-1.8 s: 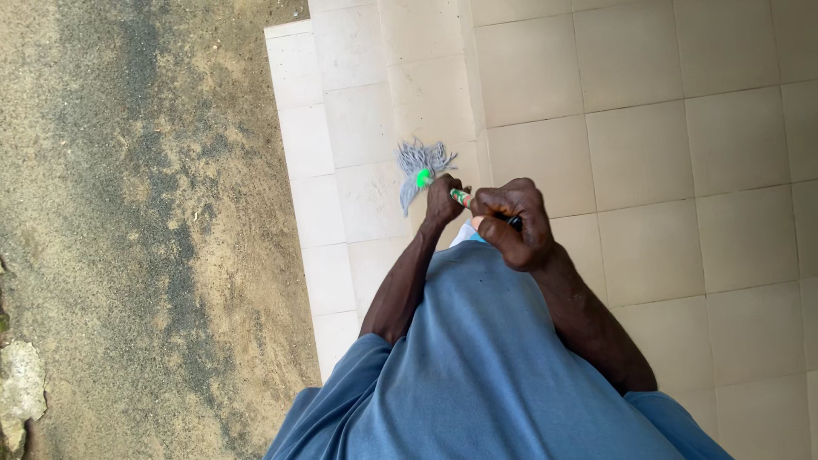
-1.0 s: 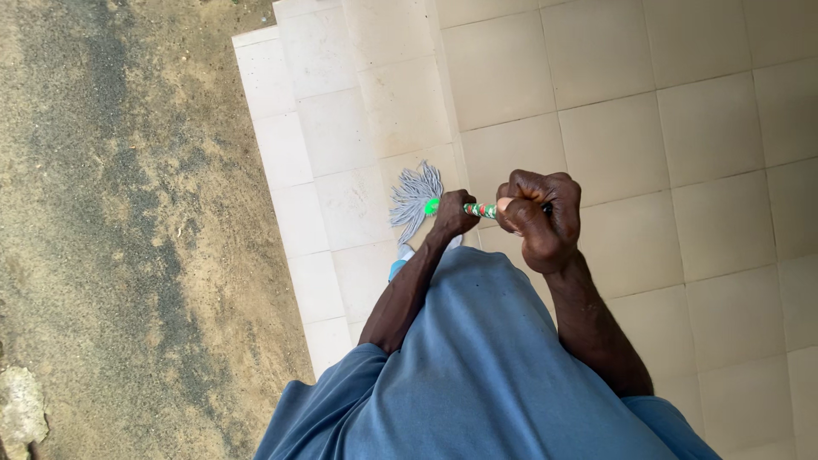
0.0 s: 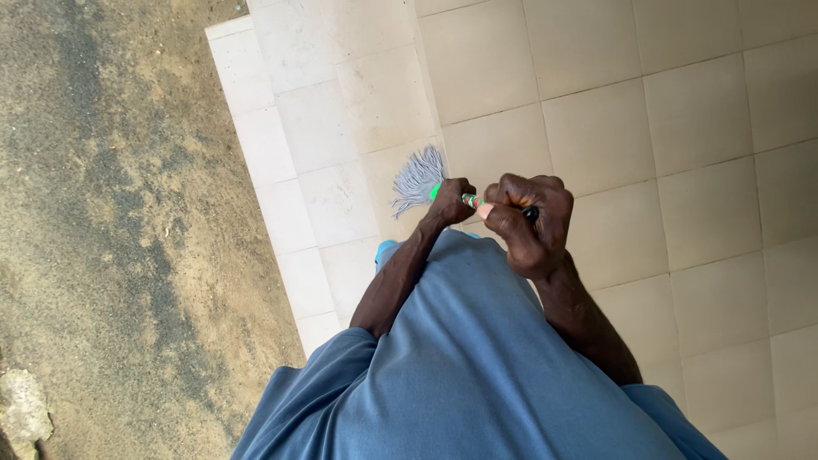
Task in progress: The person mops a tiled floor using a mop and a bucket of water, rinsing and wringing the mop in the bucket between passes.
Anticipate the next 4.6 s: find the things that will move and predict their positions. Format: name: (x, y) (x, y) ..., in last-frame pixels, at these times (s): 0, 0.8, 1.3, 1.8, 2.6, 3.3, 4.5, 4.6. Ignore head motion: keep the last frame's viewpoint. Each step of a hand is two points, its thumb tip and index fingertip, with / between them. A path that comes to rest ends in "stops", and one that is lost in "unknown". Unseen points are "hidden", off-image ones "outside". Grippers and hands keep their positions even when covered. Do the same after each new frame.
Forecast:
string mop with green floral handle: (469, 199) (474, 175) (450, 140) (406, 120) (391, 108) (366, 121) (336, 103) (330, 93)
left hand: (476, 205)/(472, 198) (468, 181)/(466, 177) (454, 149)/(448, 149) (425, 136)/(416, 132) (419, 133)/(414, 134) (399, 141)/(390, 141) (378, 122)/(368, 121) (372, 109)/(362, 107)
right hand: (492, 206)/(519, 223) (549, 159)/(571, 190) (510, 109)/(536, 148) (405, 130)/(439, 129) (433, 15)/(448, 5) (347, 111)/(380, 106) (286, 102)/(318, 95) (284, 107)/(316, 100)

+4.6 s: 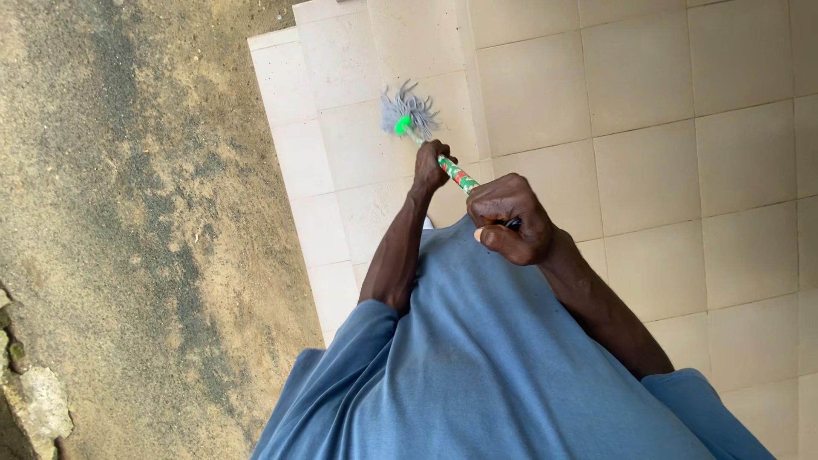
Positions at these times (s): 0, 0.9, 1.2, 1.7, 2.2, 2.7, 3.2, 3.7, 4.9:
string mop with green floral handle: (447, 165) (496, 196) (496, 181) (550, 195) (558, 159) (589, 168) (582, 126) (586, 136) (487, 40)
left hand: (456, 159)/(446, 157) (494, 203)/(495, 197) (505, 178)/(490, 182) (537, 201)/(531, 201) (533, 167)/(540, 152) (549, 184)/(552, 183) (541, 135)/(545, 130) (551, 153)/(558, 137) (486, 90)/(485, 74)
right hand: (477, 232)/(506, 224) (575, 178)/(600, 212) (568, 191)/(592, 222) (679, 152)/(665, 197) (662, 174)/(677, 204) (741, 134)/(751, 168) (706, 168)/(730, 166) (748, 114)/(776, 128) outside

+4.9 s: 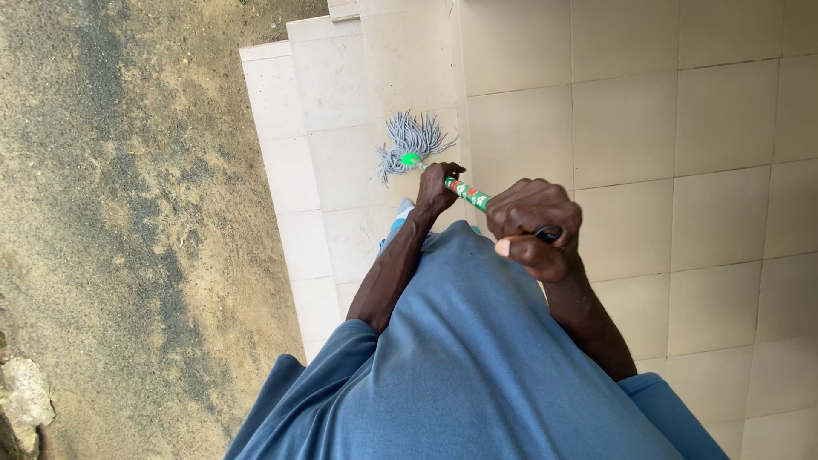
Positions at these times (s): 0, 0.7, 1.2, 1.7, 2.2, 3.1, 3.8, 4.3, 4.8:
string mop with green floral handle: (454, 185) (418, 170) (455, 211) (418, 175) (451, 209) (496, 230) (533, 283) (526, 242) (517, 227)
left hand: (461, 187)/(461, 172) (426, 149)/(428, 139) (468, 203)/(468, 195) (436, 156)/(427, 164) (467, 196)/(453, 204) (502, 211)/(488, 217) (512, 267)/(515, 264) (521, 227)/(509, 226) (503, 224)/(502, 223)
right hand: (507, 248)/(531, 244) (497, 267)/(525, 259) (536, 257)/(559, 257) (452, 256)/(476, 253) (509, 253)/(520, 248) (564, 300)/(573, 312) (633, 345)/(649, 379) (609, 331)/(628, 349) (599, 269)/(615, 298)

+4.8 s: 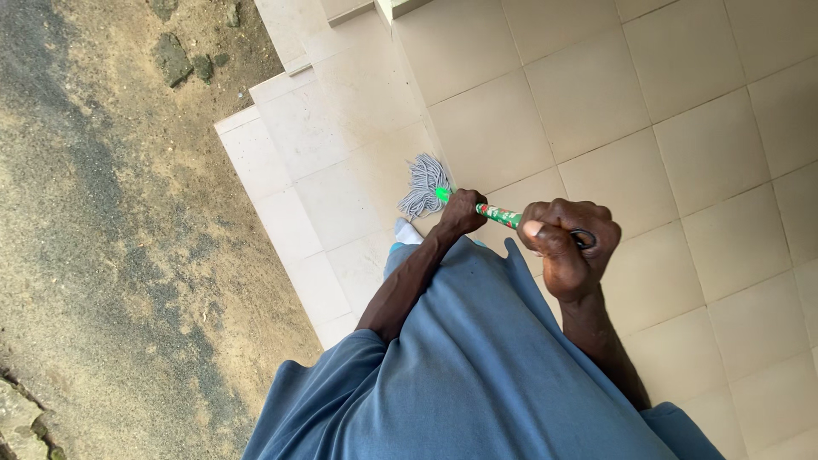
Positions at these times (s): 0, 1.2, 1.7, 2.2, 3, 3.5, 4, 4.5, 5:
string mop with green floral handle: (484, 210) (455, 166) (459, 118) (457, 101) (474, 37) (435, 90) (371, 63) (369, 88) (327, 75)
left hand: (484, 211)/(483, 211) (472, 168)/(462, 173) (467, 121)/(458, 131) (464, 109)/(454, 119) (471, 40)/(460, 68) (446, 93)/(438, 116) (395, 67)/(389, 85) (398, 104)/(393, 115) (361, 86)/(354, 96)
right hand: (539, 225)/(561, 248) (481, 180)/(502, 196) (512, 111)/(520, 121) (512, 94)/(540, 93) outside (469, 39)/(504, 26) (387, 47)/(416, 32) (358, 10)/(392, 6) (316, 67)/(341, 54)

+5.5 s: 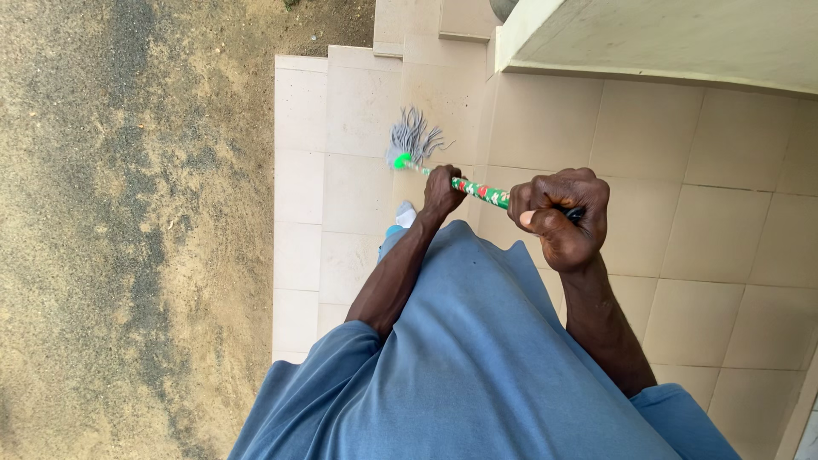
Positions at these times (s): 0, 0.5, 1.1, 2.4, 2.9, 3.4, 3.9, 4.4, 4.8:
string mop with green floral handle: (460, 184) (451, 167) (462, 179) (554, 145) (572, 137) (608, 89) (613, 101) (580, 67) (531, 5)
left hand: (466, 180)/(459, 178) (460, 160)/(452, 163) (473, 182)/(467, 180) (537, 164)/(533, 157) (539, 164)/(536, 161) (566, 114)/(555, 117) (579, 123)/(562, 128) (550, 97)/(542, 98) (509, 45)/(502, 49)
right hand: (533, 215)/(557, 223) (500, 221)/(521, 218) (488, 213)/(515, 222) (672, 139)/(684, 156) (691, 121)/(715, 132) outside (794, 72)/(816, 84) (698, 87)/(722, 96) outside

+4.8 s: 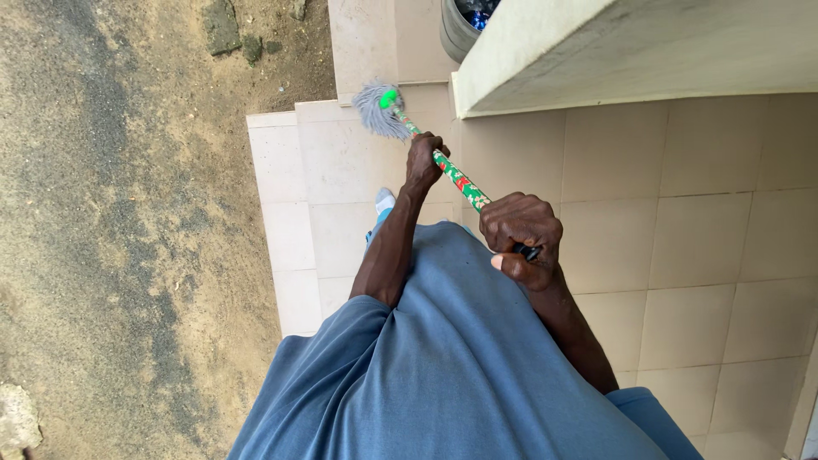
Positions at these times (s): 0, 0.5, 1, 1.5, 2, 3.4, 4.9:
string mop with green floral handle: (442, 161) (407, 169) (441, 188) (416, 177) (402, 140) (378, 152) (445, 180)
left hand: (445, 149)/(439, 153) (423, 156)/(414, 167) (464, 184)/(451, 189) (442, 178)/(437, 178) (428, 150)/(429, 133) (405, 153)/(406, 143) (459, 187)/(462, 182)
right hand: (496, 252)/(518, 248) (612, 266)/(627, 266) (618, 192)/(590, 220) (431, 174)/(473, 206) (423, 145)/(462, 181) (376, 178)/(407, 211) (476, 170)/(500, 210)

